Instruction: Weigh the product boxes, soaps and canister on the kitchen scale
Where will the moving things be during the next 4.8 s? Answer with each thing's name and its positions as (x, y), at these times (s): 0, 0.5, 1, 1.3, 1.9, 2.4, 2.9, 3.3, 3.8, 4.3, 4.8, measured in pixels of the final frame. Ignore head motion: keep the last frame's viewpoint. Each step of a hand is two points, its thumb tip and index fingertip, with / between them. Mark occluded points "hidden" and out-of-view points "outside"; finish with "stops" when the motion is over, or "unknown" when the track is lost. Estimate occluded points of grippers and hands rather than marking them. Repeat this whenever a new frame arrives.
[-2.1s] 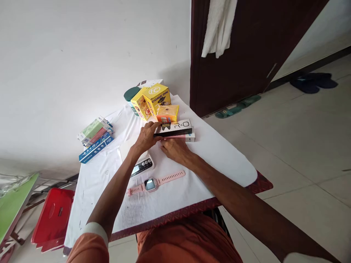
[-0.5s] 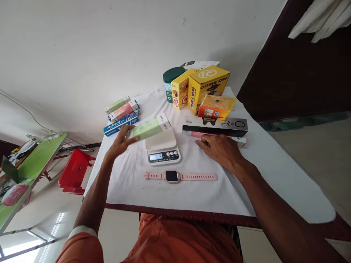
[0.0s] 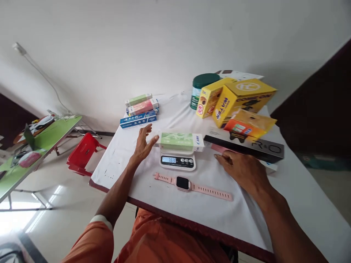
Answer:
light green toothpaste box: (180, 141) (180, 141) (181, 142) (178, 134) (255, 132) (248, 137) stops
long blue toothpaste box: (138, 120) (138, 120) (138, 120) (138, 120) (138, 120) (138, 120) (141, 118) (138, 129) (154, 131) (170, 137) (173, 137)
left hand: (158, 136)/(153, 124) (150, 135)/(149, 130) (172, 146)/(168, 130) (170, 141)/(167, 129) (240, 138)/(236, 118) (215, 139)/(213, 114) (135, 124)/(126, 117) (131, 138)/(125, 134) (143, 142)/(135, 134) (156, 145)/(149, 132) (160, 141)/(153, 128)
right hand: (217, 155)/(223, 165) (214, 159)/(225, 168) (216, 157)/(223, 165) (219, 152)/(219, 159) (220, 154)/(220, 158) (218, 154)/(221, 162) (216, 155)/(224, 164) (215, 154)/(223, 164) (218, 153)/(222, 163) stops

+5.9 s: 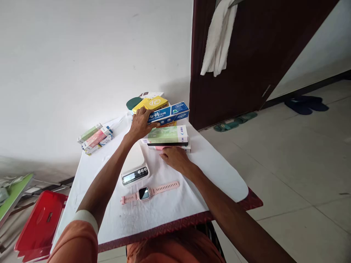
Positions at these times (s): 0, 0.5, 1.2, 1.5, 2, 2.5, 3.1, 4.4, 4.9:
light green toothpaste box: (90, 133) (90, 133) (90, 133) (93, 135) (90, 133) (111, 160) (124, 161) (124, 161) (123, 158)
left hand: (158, 122)/(154, 112) (158, 124)/(157, 114) (93, 141)/(84, 138) (92, 137)/(84, 135) (86, 137)/(82, 135) (102, 165)/(100, 160) (93, 164)/(101, 159) (109, 164)/(102, 155) (117, 162)/(115, 157)
right hand: (162, 153)/(165, 156) (162, 155)/(166, 159) (162, 158)/(170, 162) unknown

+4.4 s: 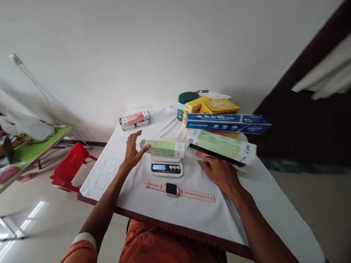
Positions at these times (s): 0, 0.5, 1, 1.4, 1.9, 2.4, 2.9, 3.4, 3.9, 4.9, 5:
light green toothpaste box: (163, 148) (164, 145) (216, 123) (227, 129) (223, 128) stops
pink toothpaste box: (135, 118) (135, 118) (135, 118) (135, 118) (139, 116) (137, 117) (168, 146) (164, 146) (164, 146) (191, 98) (208, 89)
left hand: (148, 144)/(142, 133) (157, 145)/(155, 141) (201, 126)/(197, 116) (216, 132)/(212, 116) (142, 124)/(136, 113) (134, 123)/(131, 117) (159, 151)/(160, 142) (136, 140)/(133, 132) (146, 149)/(139, 137) (183, 104)/(177, 99) (199, 95)/(192, 90)

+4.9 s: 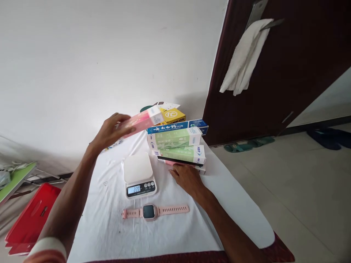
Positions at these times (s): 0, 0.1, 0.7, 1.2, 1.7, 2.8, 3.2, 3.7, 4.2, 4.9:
pink toothpaste box: (140, 121) (153, 110) (164, 109) stops
long blue toothpaste box: (101, 141) (101, 141) (101, 141) (108, 136) (102, 132) (135, 169) (130, 172) (138, 167) (124, 153) (183, 119)
left hand: (134, 128)/(131, 122) (148, 116)/(143, 111) (146, 116)/(141, 107) (109, 140)/(104, 139) (103, 138)/(98, 139) (131, 174)/(131, 155) (110, 165)/(102, 141) (131, 175)/(131, 159) (117, 167)/(115, 149) (174, 126)/(168, 120)

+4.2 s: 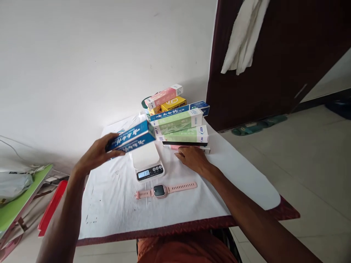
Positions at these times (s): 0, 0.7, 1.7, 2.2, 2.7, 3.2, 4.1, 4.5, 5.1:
long blue toothpaste box: (131, 139) (183, 102) (174, 110) stops
yellow and white soap box: (109, 146) (109, 146) (109, 146) (110, 151) (145, 153) (142, 155) (144, 152) (179, 111) (179, 114)
left hand: (126, 152)/(122, 138) (175, 111)/(170, 106) (112, 140)/(103, 136) (114, 154)/(109, 150) (147, 162)/(144, 151) (117, 156)/(117, 153) (148, 156)/(142, 144) (180, 119)/(174, 105) (183, 125)/(175, 107)

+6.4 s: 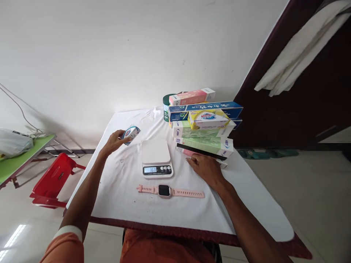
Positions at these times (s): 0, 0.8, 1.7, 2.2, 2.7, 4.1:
blue and white soap box: (131, 134) (154, 151) (154, 151) (154, 150) (157, 152) (206, 170)
left hand: (131, 138)/(129, 136) (140, 148)/(138, 140) (106, 141)/(98, 139) (154, 156)/(151, 142) (159, 159)/(156, 148) (198, 182)/(200, 161)
right hand: (188, 159)/(195, 167) (188, 159)/(196, 168) (188, 159)/(194, 167) (188, 160)/(194, 168) (199, 171)/(208, 177) (220, 176)/(223, 183)

